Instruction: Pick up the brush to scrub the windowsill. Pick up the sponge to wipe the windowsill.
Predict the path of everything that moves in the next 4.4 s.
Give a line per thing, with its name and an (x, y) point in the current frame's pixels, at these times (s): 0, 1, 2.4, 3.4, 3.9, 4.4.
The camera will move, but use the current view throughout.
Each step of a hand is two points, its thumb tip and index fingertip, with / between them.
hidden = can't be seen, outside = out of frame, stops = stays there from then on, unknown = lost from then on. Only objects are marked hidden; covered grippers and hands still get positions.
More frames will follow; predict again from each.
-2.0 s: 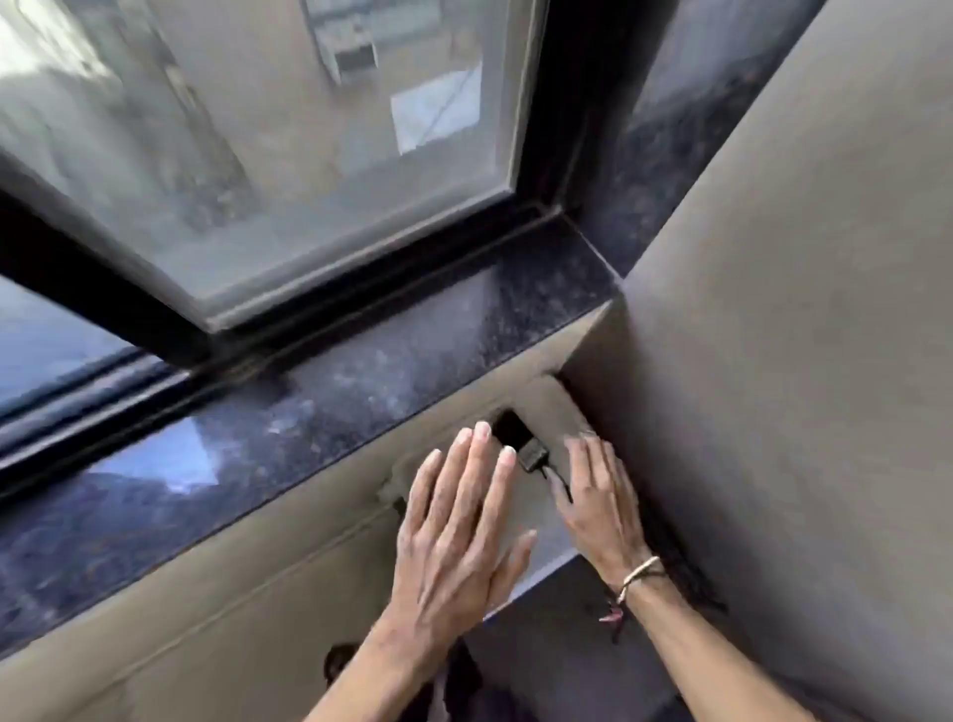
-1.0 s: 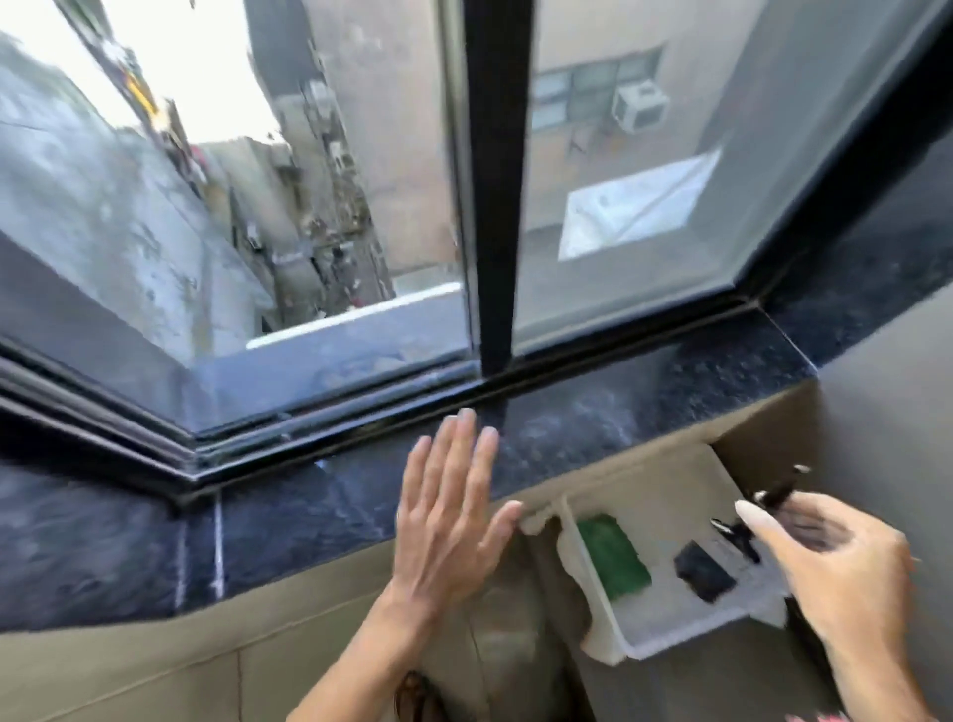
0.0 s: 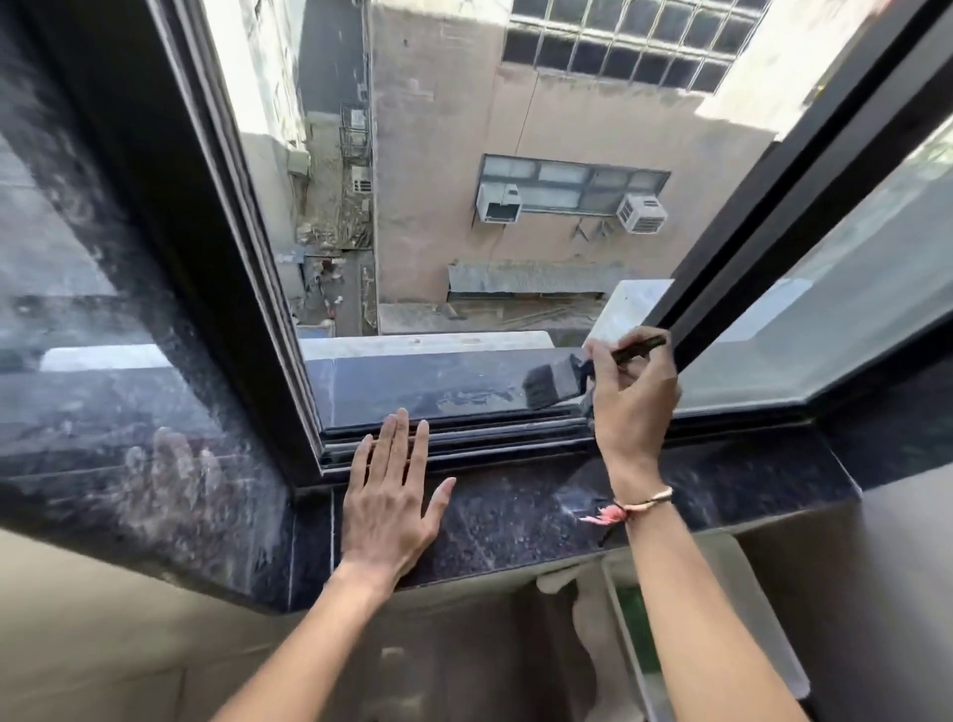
black paintbrush with metal band: (582, 371) (577, 409) (602, 452) (842, 476) stops
green sponge: (637, 625) (637, 625) (637, 625) (637, 625) (637, 625) (694, 642)
left hand: (443, 474)/(411, 420) (440, 473)/(407, 420) (443, 475)/(407, 425) (790, 497)/(762, 439) (692, 662)/(679, 610) (683, 665)/(670, 602)
right hand: (597, 341)/(614, 343) (583, 391)/(595, 397) (609, 484)/(605, 468) (850, 505)/(856, 486) (663, 641)/(676, 620) (691, 651)/(679, 621)

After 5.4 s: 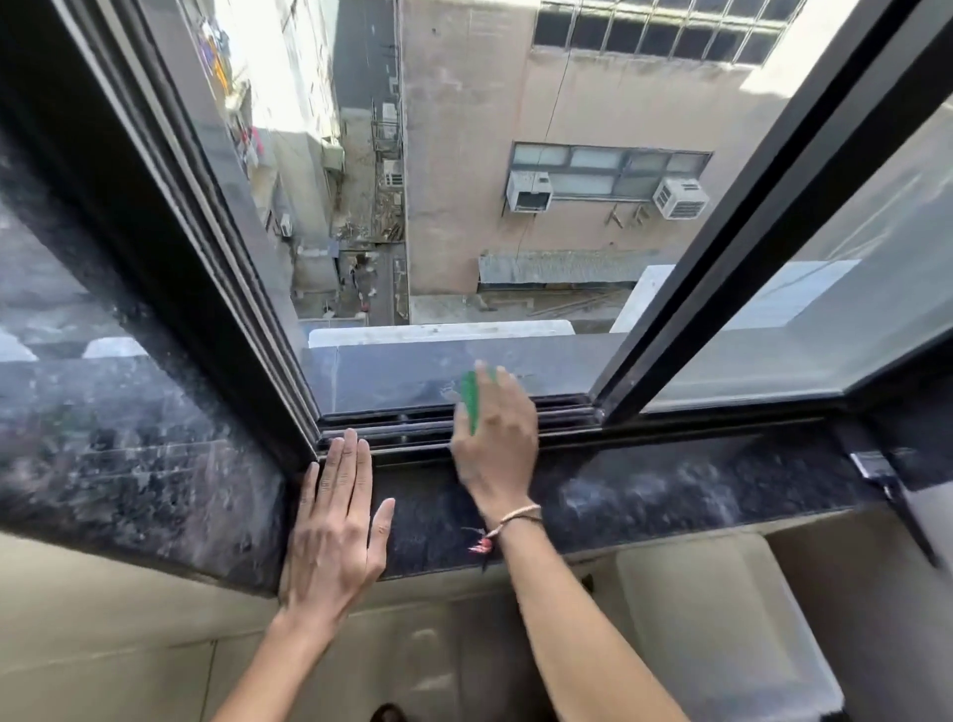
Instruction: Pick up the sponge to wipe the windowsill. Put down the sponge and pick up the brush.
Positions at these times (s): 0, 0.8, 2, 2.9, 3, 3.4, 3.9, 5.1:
green sponge: (475, 399) (408, 413) (463, 498) (471, 487) (435, 492) (734, 465) (546, 496) hidden
left hand: (385, 493)/(355, 442) (378, 497)/(352, 445) (370, 490)/(369, 444) (377, 490)/(369, 441) (375, 490)/(366, 441) (433, 492)/(418, 437) (440, 489)/(427, 440) (733, 605)/(737, 581)
right hand: (463, 409)/(479, 366) (410, 419)/(407, 382) (437, 539)/(430, 490) (445, 521)/(457, 464) (416, 540)/(414, 482) (731, 495)/(730, 450) (541, 537)/(537, 474) (768, 577)/(777, 557)

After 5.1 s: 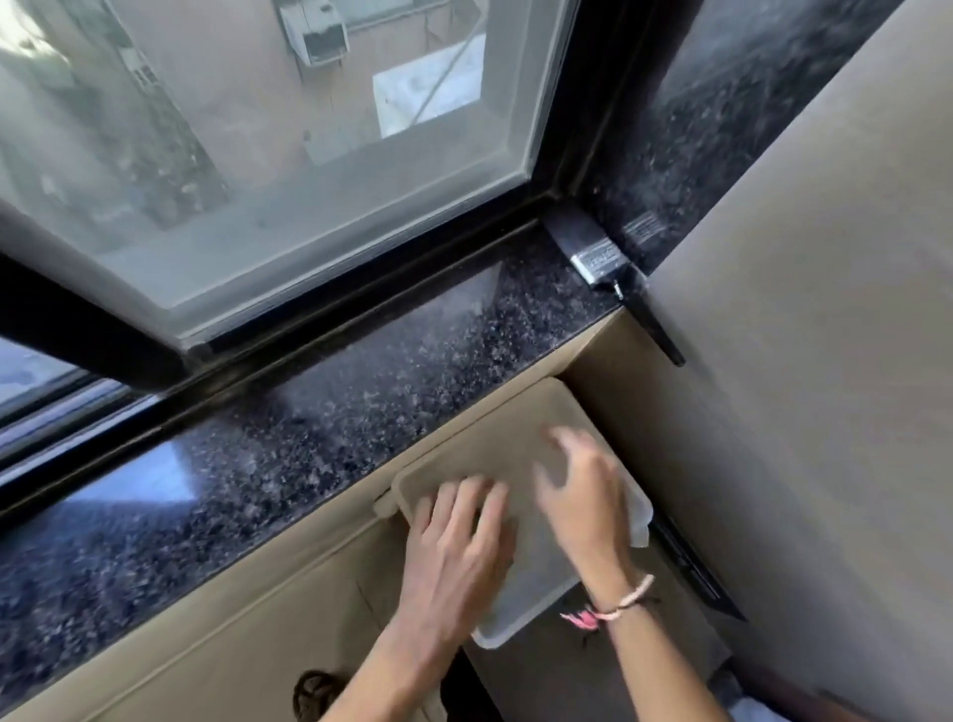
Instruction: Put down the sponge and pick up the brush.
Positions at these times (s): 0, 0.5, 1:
black paintbrush with metal band: (610, 274) (609, 280) (550, 457)
left hand: (496, 513)/(492, 485) (547, 357)/(507, 272) (495, 539)/(466, 492)
right hand: (531, 458)/(541, 426) (642, 331)/(648, 309) (573, 493)/(580, 480)

